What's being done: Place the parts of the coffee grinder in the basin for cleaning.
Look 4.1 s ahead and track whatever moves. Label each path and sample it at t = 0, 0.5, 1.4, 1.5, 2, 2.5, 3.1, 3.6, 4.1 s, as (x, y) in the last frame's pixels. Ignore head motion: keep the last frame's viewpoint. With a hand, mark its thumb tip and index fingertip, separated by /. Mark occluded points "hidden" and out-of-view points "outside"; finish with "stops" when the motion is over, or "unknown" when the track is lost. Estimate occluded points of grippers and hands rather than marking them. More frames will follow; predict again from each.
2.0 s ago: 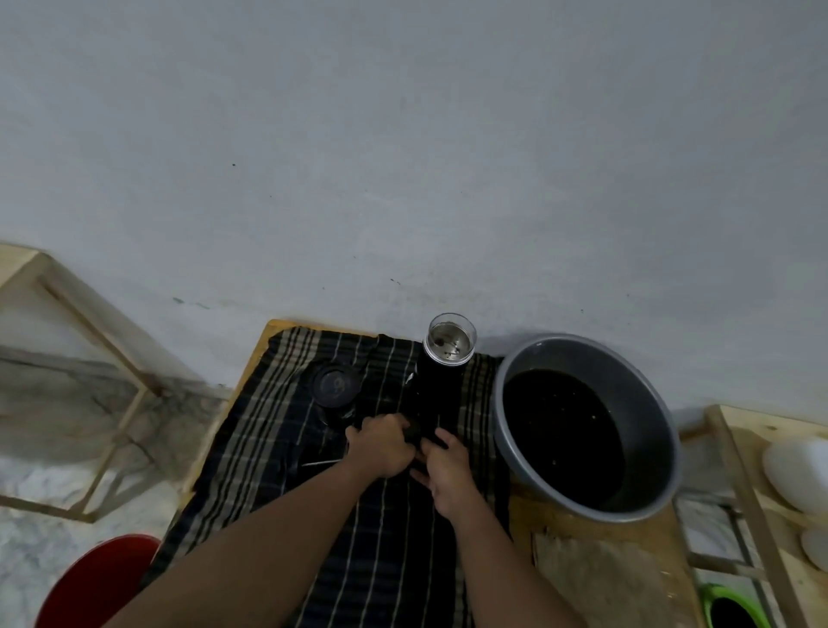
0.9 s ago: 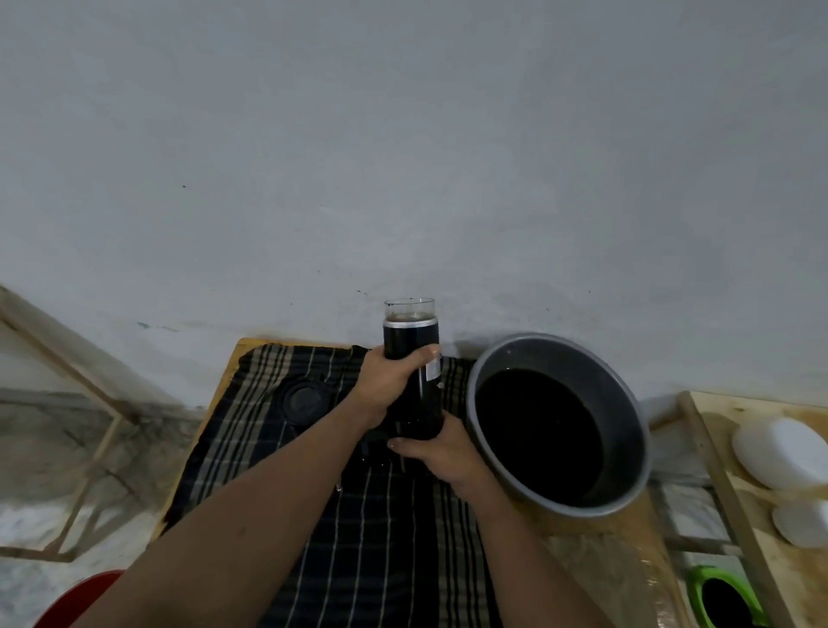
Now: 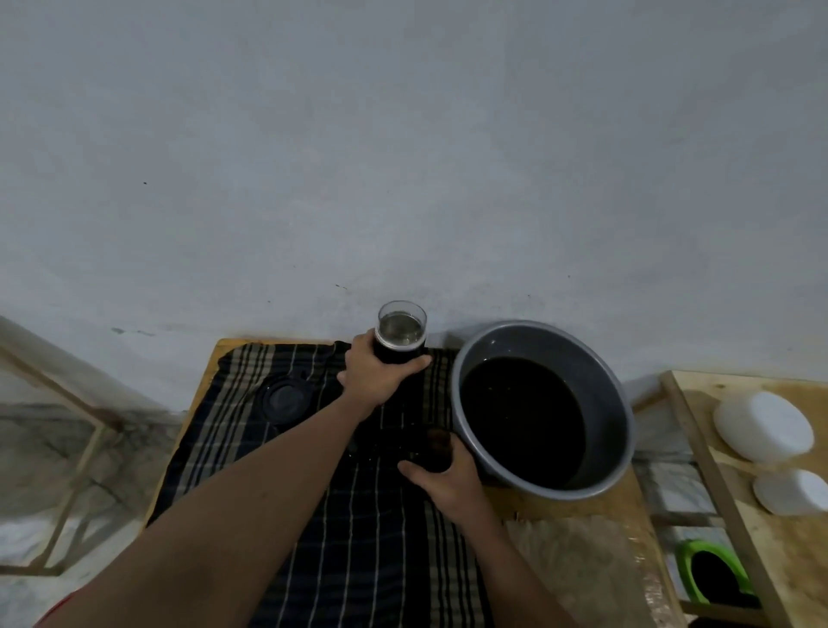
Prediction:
black cylindrical grinder body with clear top: (400, 342) (392, 367) stops
dark grounds jar with white base: (431, 449) (428, 439) (526, 396) (521, 405) (522, 412) (518, 403) (533, 408) (520, 409) (523, 415)
left hand: (430, 355)/(396, 340) (418, 387)/(380, 351) (521, 427)/(513, 377) (510, 432)/(508, 387) (507, 433)/(504, 390) (521, 430)/(505, 387) (539, 370)/(517, 399) (508, 436)/(501, 391) (503, 437)/(502, 395)
right hand: (396, 468)/(417, 437) (401, 466)/(433, 416) (573, 381)/(547, 403) (573, 392)/(556, 414) (543, 383)/(532, 397) (524, 386)/(521, 397) (543, 390)/(519, 405) (558, 376)/(548, 393) (558, 396)/(545, 409)

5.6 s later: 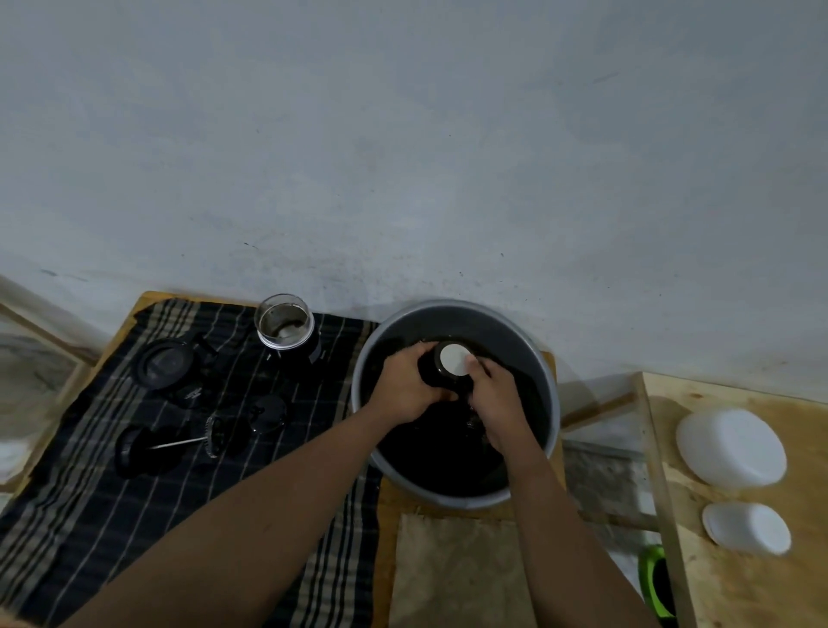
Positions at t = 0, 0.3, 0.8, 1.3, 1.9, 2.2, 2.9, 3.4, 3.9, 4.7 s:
black cylindrical grinder body with clear top: (291, 339) (291, 339) (291, 339) (291, 339) (291, 339) (291, 339) (292, 321) (288, 321) (317, 325) (460, 409)
dark grounds jar with white base: (446, 366) (441, 379) (359, 379) (110, 478) (139, 496) (151, 489) stops
left hand: (455, 399)/(443, 350) (452, 411)/(441, 361) (366, 416)/(344, 368) (113, 516)/(101, 462) (150, 528)/(135, 464) (223, 414)/(214, 371) (290, 308)/(284, 298) (304, 301)/(295, 293) (332, 354)/(315, 309) (446, 413)/(446, 362)
right hand: (466, 354)/(458, 355) (463, 372)/(457, 364) (383, 354)/(371, 357) (121, 459)/(132, 462) (160, 474)/(177, 467) (278, 378)/(275, 378) (261, 397)/(293, 349) (255, 409)/(287, 362) (357, 313)/(358, 304) (516, 392)/(496, 401)

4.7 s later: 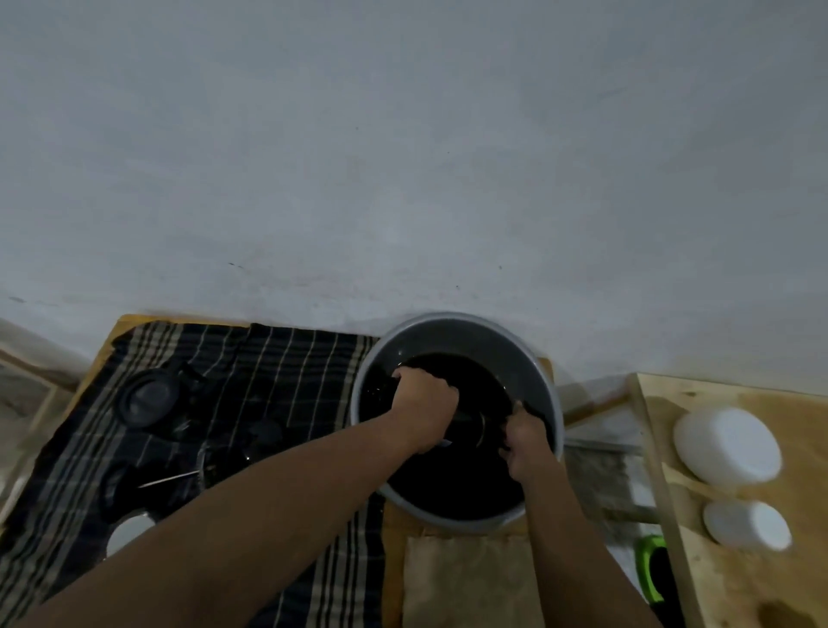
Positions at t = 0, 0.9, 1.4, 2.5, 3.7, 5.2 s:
black cylindrical grinder body with clear top: (459, 425) (456, 428) (446, 422) (443, 406) (458, 389) (449, 368)
left hand: (446, 432)/(443, 377) (435, 447)/(438, 387) (426, 448)/(427, 398) (434, 442)/(420, 388) (443, 436)/(433, 388) (459, 439)/(455, 382)
right hand: (515, 404)/(495, 413) (465, 392)/(461, 411) (458, 394)/(449, 413) (475, 381)/(468, 399) (482, 353)/(477, 366) (468, 303)/(469, 301)

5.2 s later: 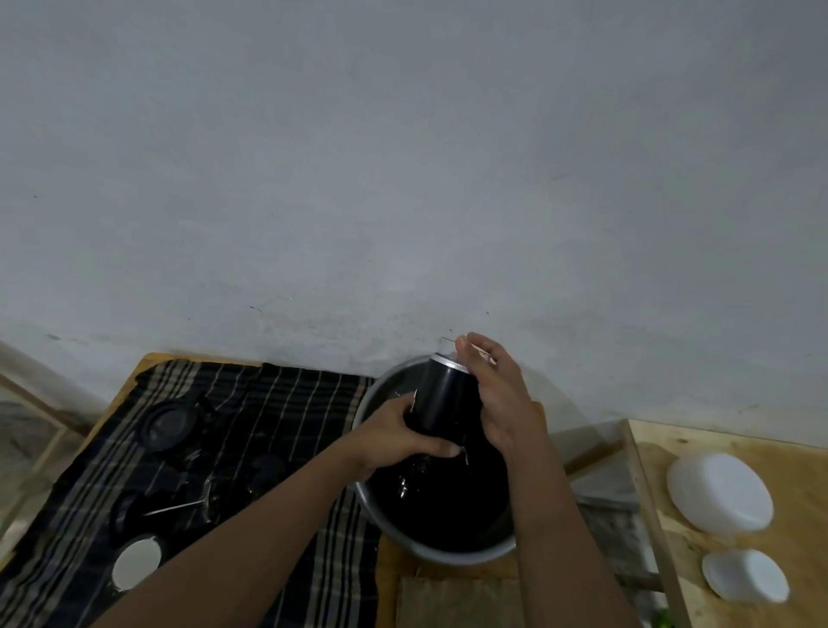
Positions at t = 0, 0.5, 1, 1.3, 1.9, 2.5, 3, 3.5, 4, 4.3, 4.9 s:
black cylindrical grinder body with clear top: (441, 399) (429, 406) (426, 400) (435, 387) (447, 378) (424, 368) (365, 358) (281, 342) (297, 389) (295, 412) (285, 410)
black round grinder collar: hidden hidden hidden hidden hidden hidden (347, 437) (278, 442) (283, 537) (286, 563) (271, 576)
left hand: (450, 464)/(448, 413) (437, 458)/(435, 407) (442, 393)/(446, 372) (459, 384)/(452, 357) (473, 378)/(449, 339) (450, 365)/(426, 328) (382, 335)/(350, 310) (287, 329)/(250, 296) (301, 407)/(276, 361) (303, 433)/(277, 384) (282, 444)/(236, 393)
right hand: (457, 340)/(460, 340) (430, 498)/(437, 430) (402, 495)/(401, 443) (404, 471)/(423, 413) (491, 405)/(439, 400) (453, 421)/(425, 400) (359, 428)/(366, 397) (253, 465)/(294, 408) (247, 561)/(303, 504) (263, 586)/(304, 526) (238, 594)/(305, 523)

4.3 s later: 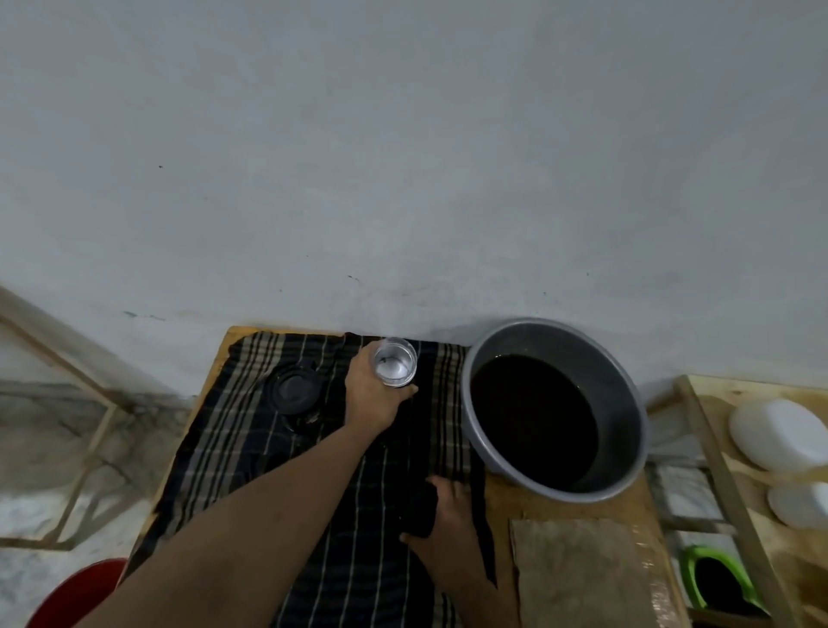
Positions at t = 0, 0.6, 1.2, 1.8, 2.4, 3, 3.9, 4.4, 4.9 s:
small dark grinder burr piece: hidden hidden (424, 500) (426, 504) (459, 437) (537, 385) (524, 395) (533, 398) (544, 397)
left hand: (416, 393)/(383, 349) (411, 402)/(358, 357) (413, 503)/(408, 493) (417, 490)/(408, 505) (462, 407)/(440, 449) (533, 377)/(522, 386) (531, 404)/(512, 386) (527, 382)/(521, 399) (543, 386)/(533, 399)
right hand: (397, 530)/(420, 478) (388, 536)/(427, 475) (425, 526)/(439, 516) (423, 522)/(430, 522) (477, 462)/(468, 436) (587, 412)/(575, 399) (570, 413)/(547, 421) (562, 403)/(554, 398) (557, 392)/(548, 391)

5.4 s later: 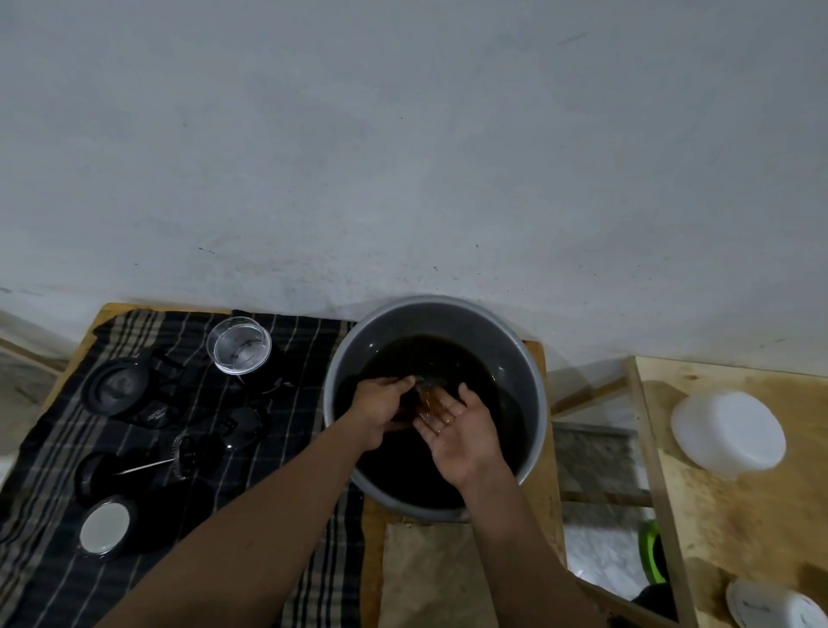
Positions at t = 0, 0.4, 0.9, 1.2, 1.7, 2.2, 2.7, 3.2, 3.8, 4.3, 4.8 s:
left hand: (414, 380)/(412, 385) (415, 380)/(407, 375) (424, 374)/(424, 390) (410, 379)/(409, 385) (410, 385)/(409, 385) (407, 377)/(418, 401) (405, 379)/(404, 387) (402, 378)/(409, 398) (424, 376)/(425, 392) (410, 387)/(412, 394) (410, 383)/(432, 399)
right hand: (453, 388)/(428, 393) (457, 396)/(435, 398) (440, 389)/(439, 381) (458, 409)/(452, 415) (457, 413)/(446, 423) (434, 403)/(428, 390) (458, 413)/(451, 423) (460, 417)/(450, 428) (441, 383)/(433, 386) (448, 405)/(436, 404) (410, 400)/(423, 378)

